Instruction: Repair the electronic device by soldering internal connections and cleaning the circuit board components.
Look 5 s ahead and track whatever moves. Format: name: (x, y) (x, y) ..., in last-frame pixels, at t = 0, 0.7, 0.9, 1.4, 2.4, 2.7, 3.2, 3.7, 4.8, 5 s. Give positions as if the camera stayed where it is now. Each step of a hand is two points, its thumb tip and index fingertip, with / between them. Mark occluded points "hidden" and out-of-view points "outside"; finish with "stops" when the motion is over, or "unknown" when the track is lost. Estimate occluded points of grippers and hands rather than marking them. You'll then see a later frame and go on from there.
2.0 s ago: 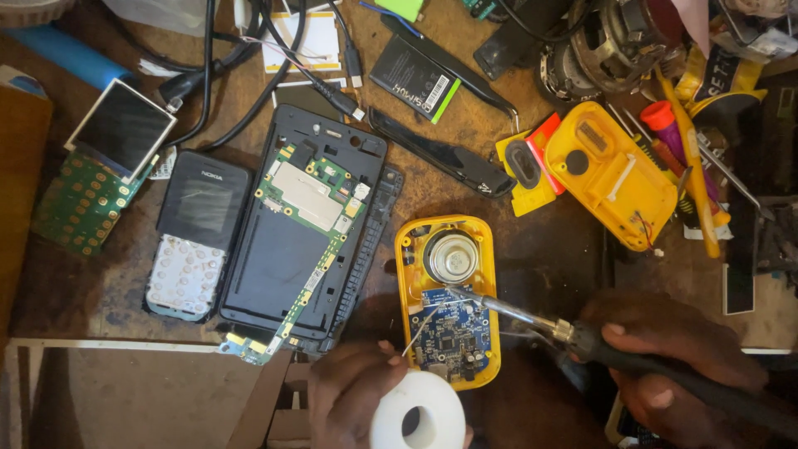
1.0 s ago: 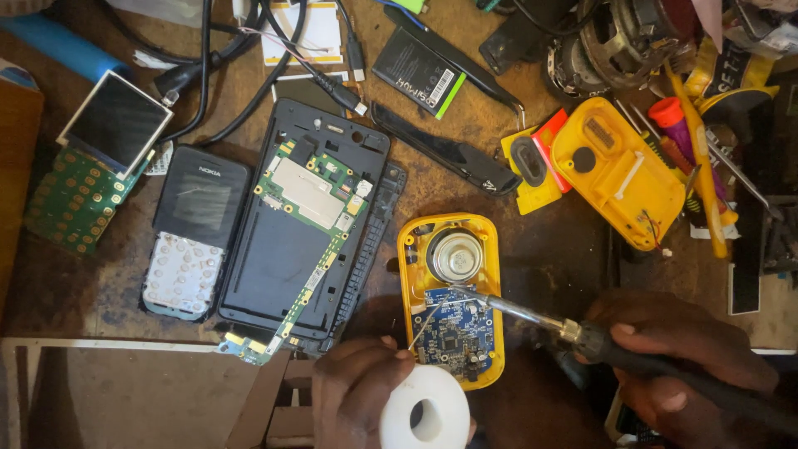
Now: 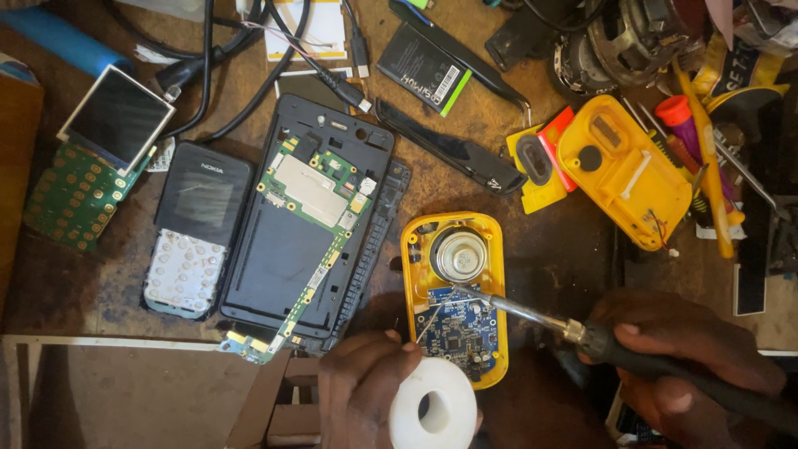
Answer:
soldering iron with black handle: (621, 353) (621, 353) (619, 354) (630, 353) (650, 389) (638, 387) stops
white spool of solder wire: (433, 405) (433, 406) (434, 407) (427, 419) (459, 405) (458, 401) (457, 401) stops
left hand: (473, 409)/(412, 342) (481, 416)/(413, 345) (482, 417)/(414, 345) (456, 429)/(414, 361) (464, 369)/(445, 345) (456, 364)/(443, 343) (462, 365)/(441, 342) (453, 394)/(439, 356) (446, 360)/(441, 343) (454, 376)/(441, 351)
right hand: (666, 376)/(621, 324) (672, 381)/(623, 323) (672, 382)/(620, 325) (694, 390)/(635, 328) (676, 377)/(653, 397) (654, 436)/(655, 374) (653, 433)/(645, 366) (665, 443)/(658, 372) (653, 438)/(644, 369) (664, 438)/(648, 370)

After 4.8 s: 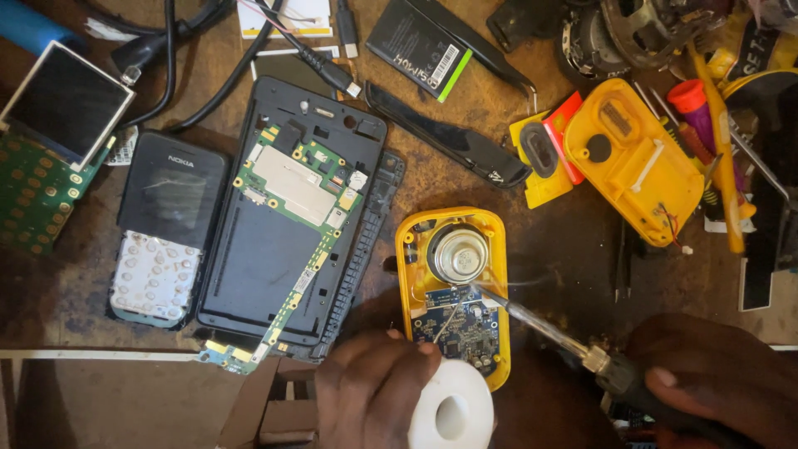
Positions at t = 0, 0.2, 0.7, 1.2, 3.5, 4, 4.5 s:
soldering iron with black handle: (633, 387) (638, 388) (642, 392) (636, 389) hidden outside outside
white spool of solder wire: (451, 409) (450, 415) (451, 409) (457, 405) outside outside outside
left hand: (440, 364)/(434, 346) (448, 381)/(434, 355) (437, 364)/(437, 348) (438, 359)/(441, 343) (456, 410)/(457, 414) outside/(479, 441) outside
right hand: (655, 442)/(648, 371) (666, 441)/(651, 372) (664, 381)/(643, 382) (663, 440)/(652, 378) unknown

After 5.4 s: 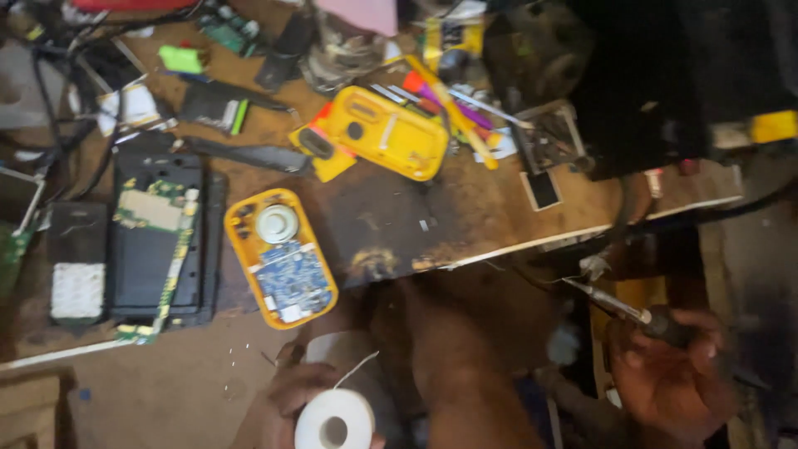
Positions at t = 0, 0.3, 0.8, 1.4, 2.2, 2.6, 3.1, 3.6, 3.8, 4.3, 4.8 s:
soldering iron with black handle: (671, 331) (693, 337) (694, 347) (638, 332) (592, 286) (598, 291) (554, 302) (430, 283) (437, 284) (430, 290) (394, 299)
white spool of solder wire: (334, 427) (384, 356) hidden hidden hidden hidden hidden hidden hidden hidden hidden
black curved-tip tweezers: (237, 91) (237, 91) (237, 91) (237, 91) (248, 64) (257, 44) (194, 265) (194, 285) stops
left hand: (376, 442)/(341, 384) (413, 355)/(378, 347) (406, 283)/(401, 282) (408, 361)/(418, 335) (259, 144)/(258, 119) (252, 54)/(253, 46) (209, 279)/(209, 249) (202, 293)/(223, 278) (216, 295)/(222, 280) (214, 299)/(227, 274) (212, 292)/(227, 275)
right hand: (703, 349)/(679, 321) (734, 360)/(711, 329) (736, 367)/(710, 339) (670, 363)/(657, 321) (622, 311)/(606, 274) (628, 317)/(611, 278) (568, 277)/(564, 325) (433, 300)/(431, 261) (449, 310)/(441, 261) (440, 315)/(432, 273) (393, 321)/(389, 273)

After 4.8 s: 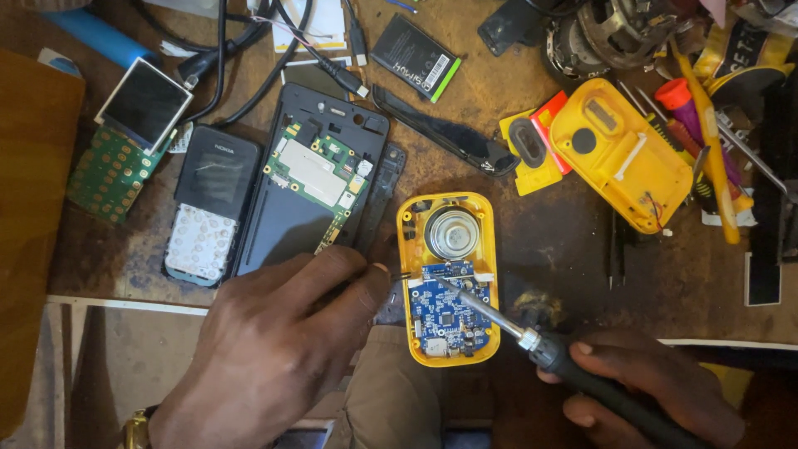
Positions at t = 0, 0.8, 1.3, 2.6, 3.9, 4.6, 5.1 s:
soldering iron with black handle: (571, 370) (563, 366) (563, 364) (534, 309) (537, 374) (534, 373) (525, 381)
left hand: (367, 296)/(386, 278) (357, 282)/(381, 279) (357, 280)/(379, 278) (369, 279)/(378, 282) (373, 281)/(377, 282) (367, 276)/(373, 280) (367, 278)/(371, 285)
right hand: (558, 394)/(576, 338) (550, 380)/(568, 333) (550, 387)/(572, 331) (489, 323)/(523, 307) (544, 426)/(545, 371) (534, 408)/(535, 350) (512, 396)/(513, 363)

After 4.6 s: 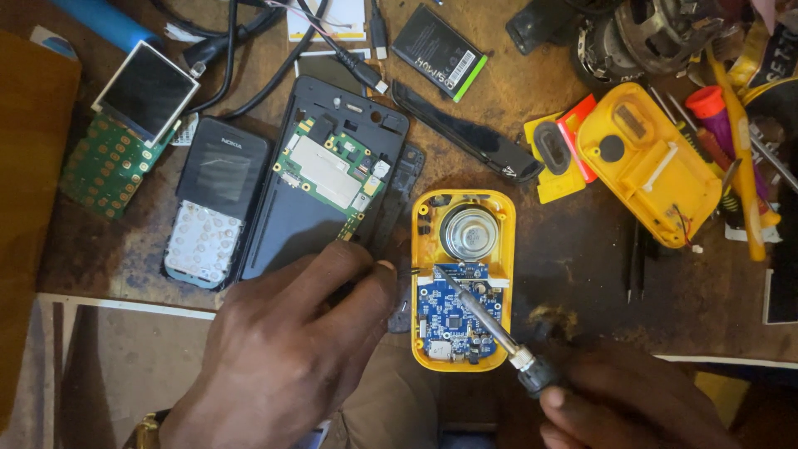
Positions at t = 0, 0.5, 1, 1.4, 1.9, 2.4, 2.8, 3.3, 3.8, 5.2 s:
soldering iron with black handle: (545, 385) (537, 394) (537, 393) (540, 392) (606, 411) (561, 410) (544, 389) (541, 386) (542, 386) (560, 397)
right hand: (544, 421)/(548, 362) (522, 410)/(524, 375) (523, 415)/(531, 377) (521, 410)/(545, 385) (645, 436)/(606, 402) (574, 435)/(556, 373) (548, 415)/(547, 393) (547, 415)/(546, 389) (548, 416)/(549, 379) (574, 423)/(563, 388)

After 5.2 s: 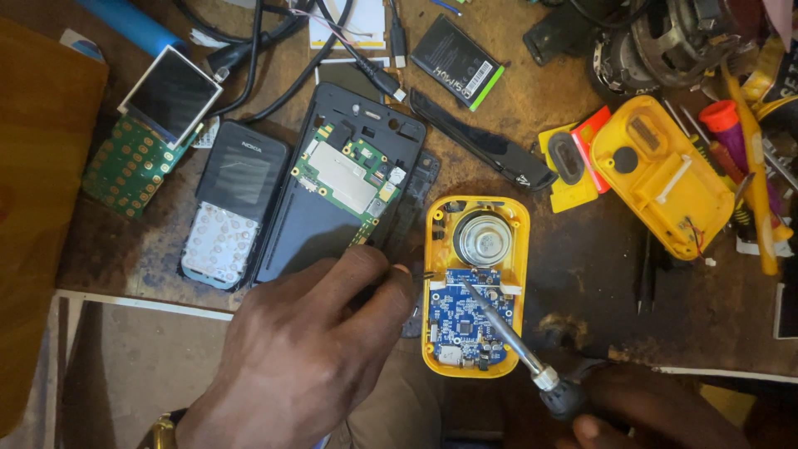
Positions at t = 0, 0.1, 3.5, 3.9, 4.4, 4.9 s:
black curved-tip tweezers: (375, 282) (375, 282) hidden hidden (723, 296) (723, 296)
yellow speaker casing with blue circuit board: (475, 286) (475, 286) (475, 286) (475, 286) (475, 286) (504, 297)
left hand: (389, 292)/(402, 290) (382, 287)/(400, 288) outside/(668, 433) (749, 374)/outside (467, 418)/(449, 354) (487, 445)/(478, 374)
right hand: (581, 431)/(570, 395) (581, 437)/(581, 398) outside outside (554, 377)/(557, 327) (522, 335)/(526, 310)

